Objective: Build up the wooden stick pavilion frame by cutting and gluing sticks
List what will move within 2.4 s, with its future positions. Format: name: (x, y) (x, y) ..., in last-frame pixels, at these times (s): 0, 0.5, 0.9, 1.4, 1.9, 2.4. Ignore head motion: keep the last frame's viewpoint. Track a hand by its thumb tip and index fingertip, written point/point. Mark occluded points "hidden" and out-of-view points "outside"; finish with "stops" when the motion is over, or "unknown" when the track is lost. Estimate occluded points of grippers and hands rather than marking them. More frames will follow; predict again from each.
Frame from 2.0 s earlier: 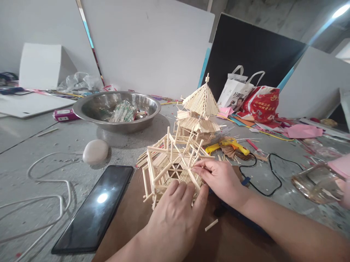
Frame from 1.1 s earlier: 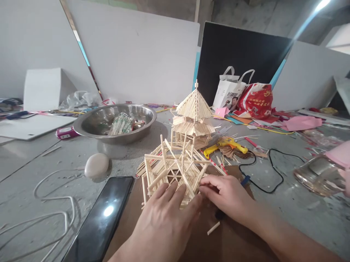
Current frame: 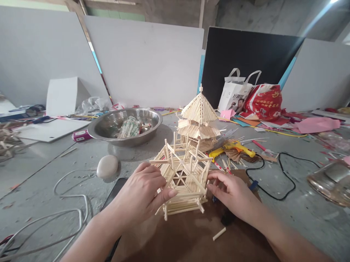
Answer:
hexagonal wooden stick frame: (181, 177) (182, 180) (183, 184) (183, 184) (182, 183) (181, 186)
left hand: (175, 191)/(161, 199) (189, 209)/(180, 216) (176, 190)/(172, 190) (170, 183)/(160, 187) (180, 203)/(163, 210) (173, 211)/(165, 219)
right hand: (209, 185)/(206, 181) (221, 186)/(210, 171) (217, 180)/(212, 170) (216, 178)/(211, 171) (215, 175)/(214, 167) (214, 177)/(211, 164)

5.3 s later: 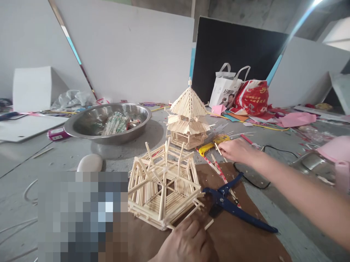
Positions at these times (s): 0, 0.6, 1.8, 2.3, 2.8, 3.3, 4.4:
short wooden stick: (218, 149) hidden (191, 165) (221, 154) hidden hidden hidden
short wooden stick: hidden hidden hidden hidden hidden (214, 153) (180, 168)
right hand: (222, 151)/(221, 151) (230, 152)/(227, 154) (195, 162)/(200, 165) (221, 153)/(225, 158) (217, 162)/(221, 165) (214, 155)/(217, 158) (183, 169)/(188, 171)

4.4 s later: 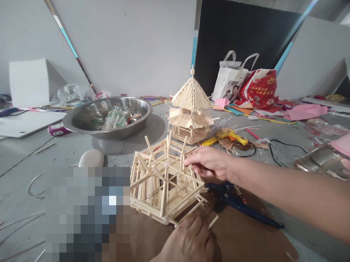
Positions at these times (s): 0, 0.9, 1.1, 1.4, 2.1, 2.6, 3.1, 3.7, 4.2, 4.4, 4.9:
short wooden stick: (182, 164) (182, 163) (182, 164) (183, 164) (182, 164) (182, 164) (181, 164) (181, 164) (182, 164) (181, 164) (220, 181)
left hand: (214, 239)/(208, 239) (214, 237)/(209, 239) (214, 237)/(209, 238) (214, 236)/(208, 239) (214, 235)/(208, 239) (214, 235)/(209, 240) (213, 235)/(208, 239) (214, 237)/(208, 239) (214, 239)/(209, 239) (216, 247)/(209, 239) (208, 243)/(203, 234)
right hand: (186, 165)/(191, 167) (185, 165)/(191, 167) (185, 165)/(192, 167) (186, 166)/(194, 168) (185, 165)/(191, 166) (185, 164)/(191, 166) (184, 165)/(187, 167) (185, 165)/(188, 167) (184, 165)/(189, 167) (185, 164)/(191, 167) (222, 181)/(235, 190)

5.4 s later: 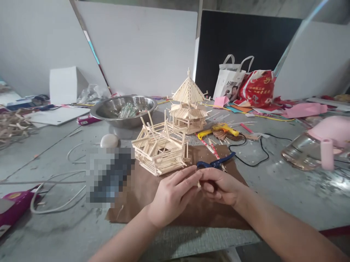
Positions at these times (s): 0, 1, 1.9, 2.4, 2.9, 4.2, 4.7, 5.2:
blue cutting pliers: (214, 164) (217, 170) (207, 178) (207, 180) (207, 181) (206, 180) (206, 180) (207, 175)
short wooden stick: (199, 182) (190, 179) (188, 182) (189, 185) (189, 185) (191, 186) (190, 187) (193, 181)
left hand: (195, 186)/(202, 174) (189, 182)/(192, 182) (194, 184)/(195, 187) (195, 186)/(198, 187) (193, 186)/(195, 190) (193, 187)/(196, 193) (193, 186)/(194, 196) (193, 185)/(196, 189)
right hand: (196, 175)/(201, 182) (225, 179)/(214, 159) (210, 185)/(203, 169) (209, 188)/(206, 174) (211, 185)/(207, 174) (212, 186)/(207, 176) (213, 185)/(209, 177) (212, 182)/(208, 171)

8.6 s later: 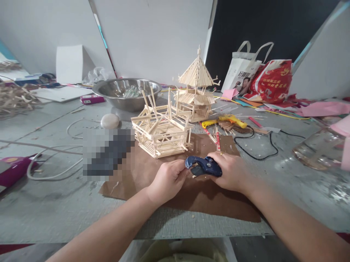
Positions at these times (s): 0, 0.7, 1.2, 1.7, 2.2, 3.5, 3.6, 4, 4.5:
right hand: (210, 172)/(207, 161) (211, 172)/(208, 163) (210, 172)/(210, 165) (210, 172)/(208, 163) (210, 172)/(209, 163) (213, 172)/(212, 166) stops

